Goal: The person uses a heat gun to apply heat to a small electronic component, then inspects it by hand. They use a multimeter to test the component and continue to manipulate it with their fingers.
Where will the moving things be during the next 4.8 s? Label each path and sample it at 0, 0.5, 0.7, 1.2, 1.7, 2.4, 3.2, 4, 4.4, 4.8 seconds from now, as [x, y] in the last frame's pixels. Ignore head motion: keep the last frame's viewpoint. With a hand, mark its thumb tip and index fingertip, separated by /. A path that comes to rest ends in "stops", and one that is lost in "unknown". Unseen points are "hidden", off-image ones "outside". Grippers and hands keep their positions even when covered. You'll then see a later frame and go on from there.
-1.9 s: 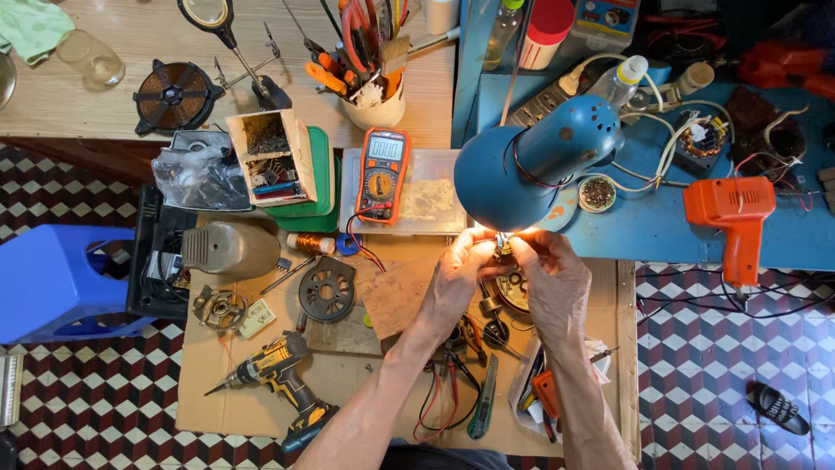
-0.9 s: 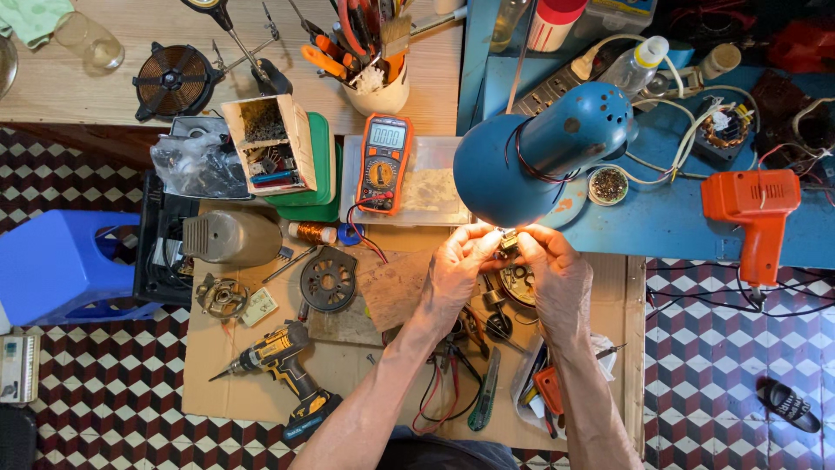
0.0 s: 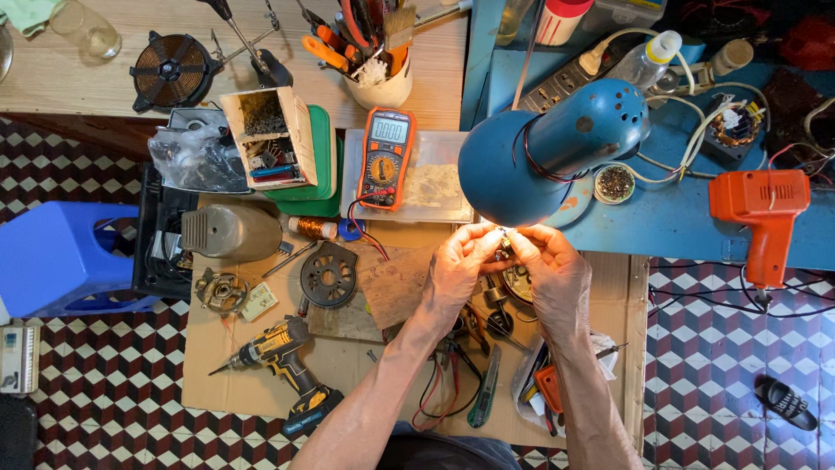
small metal electronic component: [504, 244] [483, 234] [482, 231] [482, 231] [482, 232] [483, 231] [479, 224] stops
left hand: [494, 235]/[505, 228] [474, 219]/[482, 214] [472, 218]/[480, 213] [472, 216]/[479, 203] [472, 215]/[480, 201] [473, 216]/[479, 200] [482, 231]/[478, 198] stops
right hand: [517, 239]/[516, 226] [496, 241]/[495, 229] [494, 240]/[492, 226] [494, 240]/[490, 226] [493, 242]/[490, 225] [494, 241]/[491, 226] stops

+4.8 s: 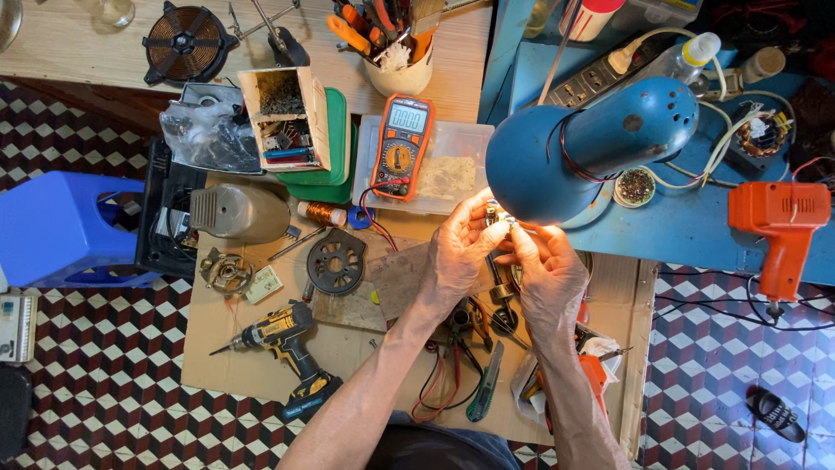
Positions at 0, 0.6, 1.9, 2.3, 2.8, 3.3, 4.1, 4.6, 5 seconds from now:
left hand: [503, 225]/[498, 188] [501, 221]/[490, 178] [498, 210]/[505, 190] [499, 209]/[506, 187] [499, 211]/[506, 187] [499, 212]/[507, 189] [499, 212]/[507, 191] [503, 213]/[511, 199] [503, 213]/[513, 199]
right hand: [518, 234]/[517, 218] [517, 234]/[517, 217] [509, 240]/[509, 229] [508, 240]/[508, 227] [506, 243]/[507, 230] [507, 243]/[507, 230] [506, 246]/[507, 234] [517, 242]/[521, 230] [516, 239]/[525, 226]

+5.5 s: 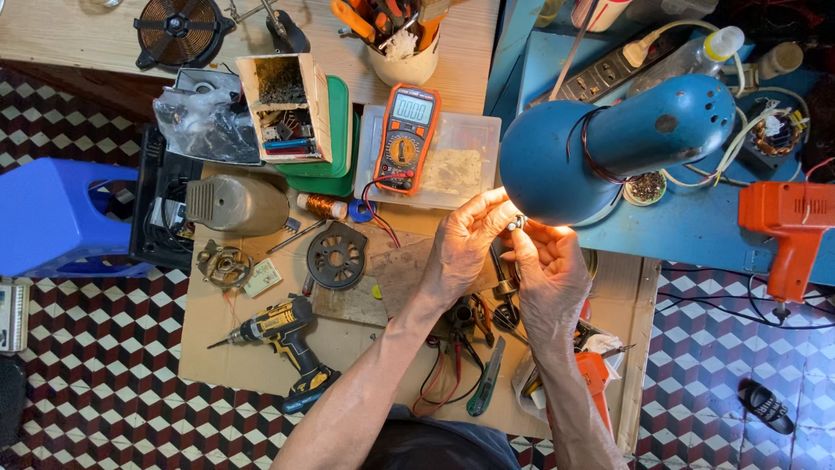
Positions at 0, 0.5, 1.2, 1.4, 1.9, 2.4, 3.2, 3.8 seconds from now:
left hand: [510, 210]/[520, 192] [509, 210]/[519, 192] [510, 213]/[520, 195] [509, 212]/[519, 194] [510, 213]/[520, 195] [509, 213]/[519, 195] [504, 212]/[513, 200] [495, 211]/[501, 222]

